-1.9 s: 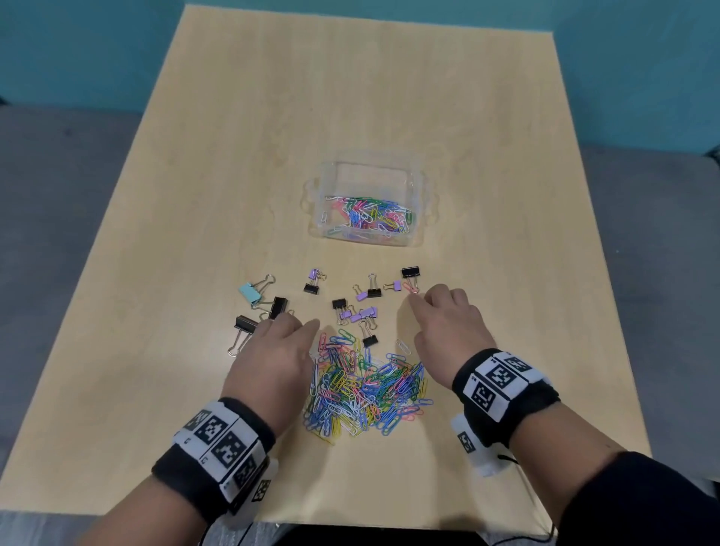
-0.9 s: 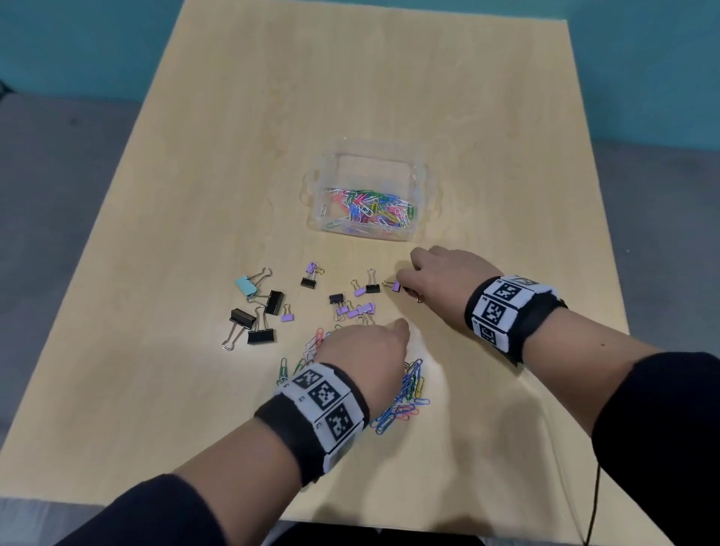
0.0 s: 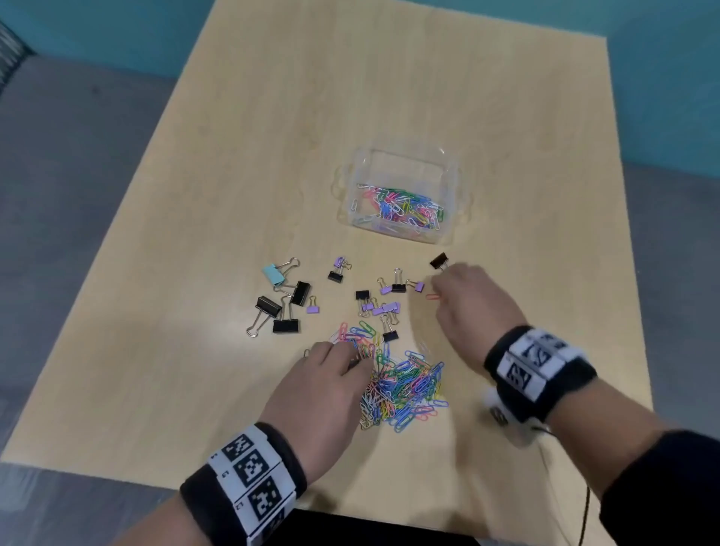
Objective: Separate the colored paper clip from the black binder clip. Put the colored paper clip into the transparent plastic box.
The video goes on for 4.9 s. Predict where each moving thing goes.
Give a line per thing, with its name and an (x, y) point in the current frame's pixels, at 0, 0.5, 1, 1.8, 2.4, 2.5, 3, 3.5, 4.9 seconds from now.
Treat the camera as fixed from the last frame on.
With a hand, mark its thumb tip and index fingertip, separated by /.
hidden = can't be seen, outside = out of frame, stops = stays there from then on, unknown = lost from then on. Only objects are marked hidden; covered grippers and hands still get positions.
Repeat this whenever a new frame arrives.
pile of colored paper clips: (388, 381) (392, 397) (358, 381) (374, 387) (376, 368) (376, 369) (380, 376) (384, 373) (390, 388)
small black binder clip: (390, 334) (390, 335) (390, 335) (398, 311) stops
small black binder clip: (398, 286) (398, 286) (399, 268) stops
small purple binder clips: (387, 308) (390, 293) (370, 264) stops
left hand: (349, 393)/(367, 365) (401, 346)/(406, 307) (301, 369)/(321, 340) (327, 414)/(314, 361) (353, 401)/(365, 369) (342, 399)/(360, 373) (337, 406)/(350, 397) (377, 266)/(375, 262) (369, 388)/(357, 333)
right hand: (450, 305)/(440, 292) (435, 371)/(426, 334) (411, 390)/(391, 350) (427, 410)/(431, 361) (418, 415)/(397, 379) (426, 417)/(402, 386) (437, 420)/(420, 400) (427, 283)/(433, 282) (418, 433)/(428, 370)

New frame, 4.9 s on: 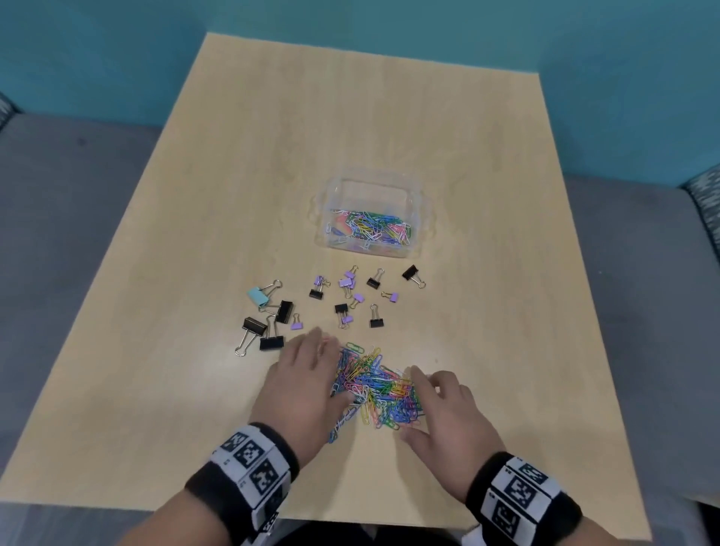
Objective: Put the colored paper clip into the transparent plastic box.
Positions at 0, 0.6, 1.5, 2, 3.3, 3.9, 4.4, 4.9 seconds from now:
pile of colored paper clips: (371, 390) (360, 382) (365, 384) (358, 382) (365, 388) (361, 378) (369, 384) (372, 380)
left hand: (353, 393)/(338, 343) (334, 415)/(346, 375) (339, 362)/(347, 358) (354, 203)/(358, 197) (349, 430)/(342, 367) (328, 401)/(340, 387) (343, 367)/(349, 373) (356, 208)/(357, 210)
right hand: (401, 431)/(407, 371) (404, 427)/(387, 394) (395, 370)/(399, 365) (396, 213)/(405, 207) (379, 418)/(380, 354) (405, 401)/(384, 372) (396, 372)/(395, 372) (402, 227)/(406, 225)

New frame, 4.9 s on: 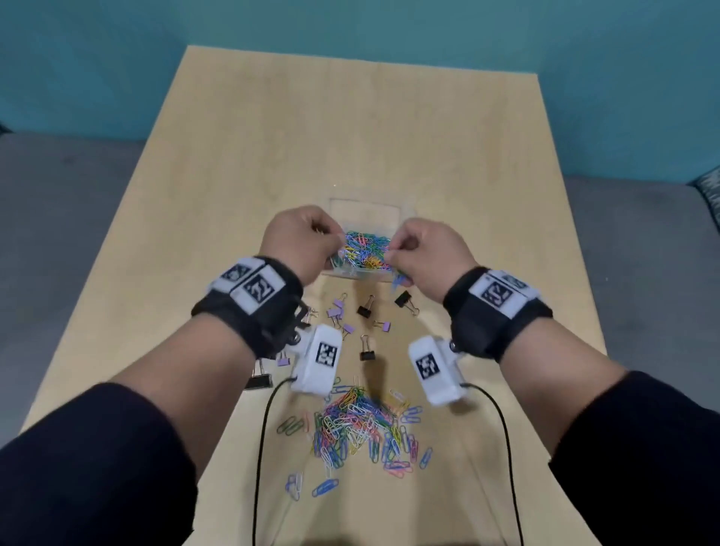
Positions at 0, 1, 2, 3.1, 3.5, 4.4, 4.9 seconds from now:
pile of colored paper clips: (360, 428) (357, 442) (354, 421) stops
left hand: (340, 240)/(340, 242) (341, 445)/(348, 415) (313, 433)/(327, 423) (346, 231)/(347, 233) (328, 306)/(330, 287) (318, 420)/(331, 412) (329, 418)/(331, 418)
right hand: (390, 257)/(393, 256) (386, 452)/(370, 411) (390, 458)/(375, 410) (404, 236)/(400, 240) (408, 314)/(400, 304) (401, 429)/(377, 404) (376, 408)/(389, 412)

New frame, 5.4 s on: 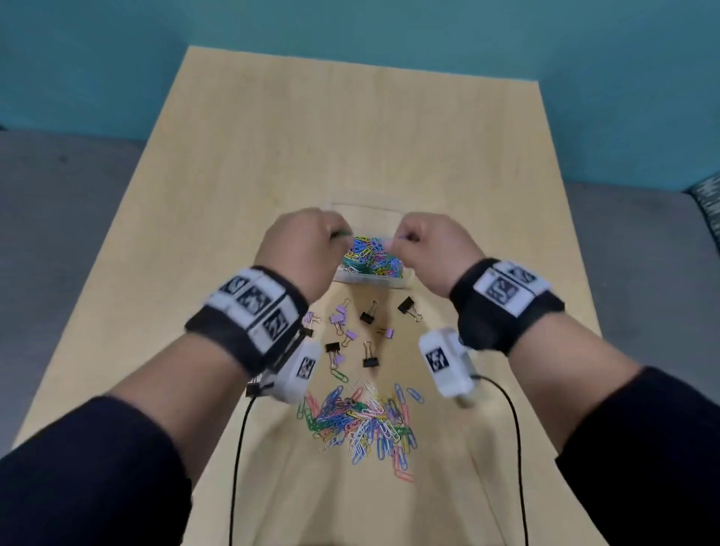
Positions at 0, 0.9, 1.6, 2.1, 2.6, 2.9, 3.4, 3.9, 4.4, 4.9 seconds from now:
left hand: (348, 236)/(349, 238) (336, 432)/(340, 412) (315, 442)/(329, 430) (334, 409)/(342, 409) (348, 243)/(352, 245) (328, 277)/(331, 258) (356, 432)/(359, 400) (343, 446)/(343, 386) (326, 428)/(334, 424) (333, 414)/(340, 414)
right hand: (384, 242)/(400, 253) (402, 458)/(376, 412) (402, 439)/(377, 409) (397, 429)/(390, 419) (388, 248)/(396, 252) (406, 268)/(406, 260) (382, 452)/(376, 404) (367, 459)/(369, 393) (399, 450)/(383, 432) (410, 421)/(387, 408)

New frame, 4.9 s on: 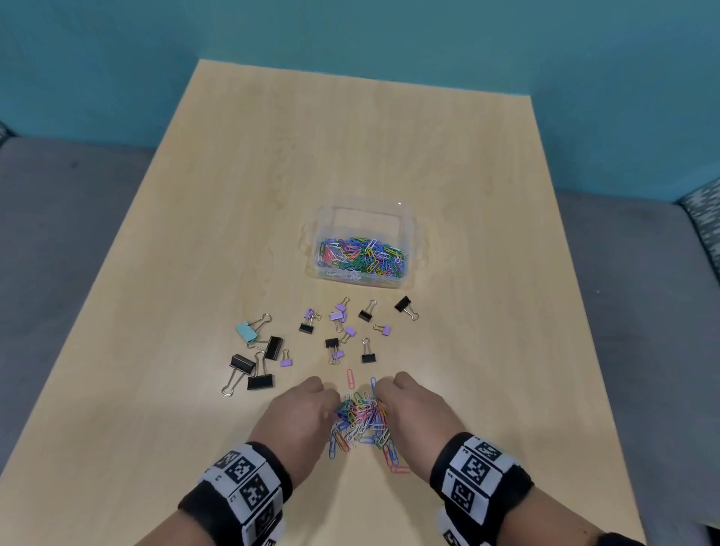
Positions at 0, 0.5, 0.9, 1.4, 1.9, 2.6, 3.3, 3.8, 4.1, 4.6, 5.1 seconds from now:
pile of colored paper clips: (361, 421) (359, 416) (359, 416) (368, 430) (358, 428) (361, 424) (359, 418) (359, 418) (374, 431) (358, 424) (362, 422)
left hand: (332, 406)/(338, 407) (337, 312)/(341, 311) (352, 238)/(354, 232) (347, 422)/(358, 403) (344, 464)/(343, 398) (328, 426)/(335, 424) (341, 254)/(346, 249) (335, 319)/(337, 311) (356, 450)/(361, 412) (350, 441)/(349, 390) (330, 414)/(336, 415)
right hand: (406, 413)/(383, 401) (405, 318)/(397, 318) (399, 240)/(391, 233) (398, 450)/(374, 395) (367, 468)/(369, 401) (384, 406)/(383, 412) (400, 262)/(404, 256) (408, 317)/(397, 308) (403, 460)/(382, 415) (363, 444)/(365, 389) (399, 429)/(377, 411)

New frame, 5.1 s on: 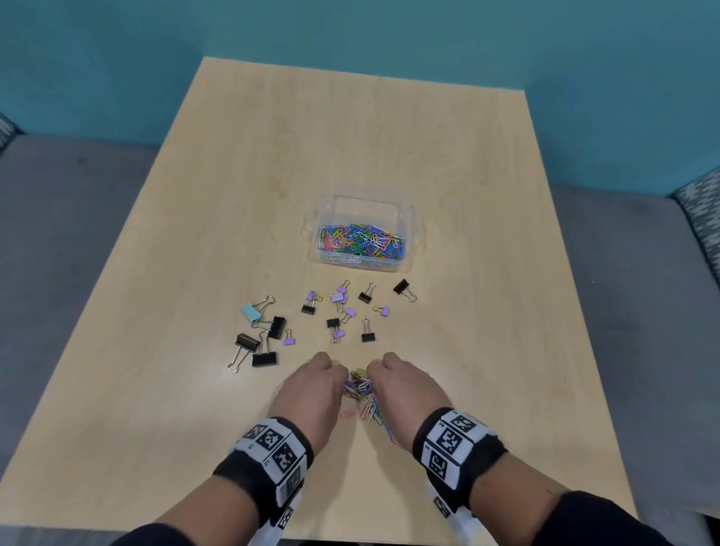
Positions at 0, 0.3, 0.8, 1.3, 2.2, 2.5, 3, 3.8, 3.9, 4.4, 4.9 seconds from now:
left hand: (331, 390)/(337, 391) (340, 375)/(344, 381) (343, 232)/(347, 234) (331, 313)/(334, 305) (355, 403)/(354, 364) (350, 389)/(350, 379) (334, 386)/(335, 393) (350, 233)/(346, 213) (336, 254)/(336, 238) (333, 393)/(351, 382) (346, 411)/(349, 362)
right hand: (398, 402)/(377, 385) (383, 380)/(384, 386) (399, 236)/(402, 241) (399, 328)/(398, 325) (368, 406)/(364, 367) (391, 399)/(375, 385) (384, 379)/(386, 386) (391, 222)/(392, 211) (411, 245)/(404, 237) (396, 431)/(373, 384) (373, 419)/(374, 376)

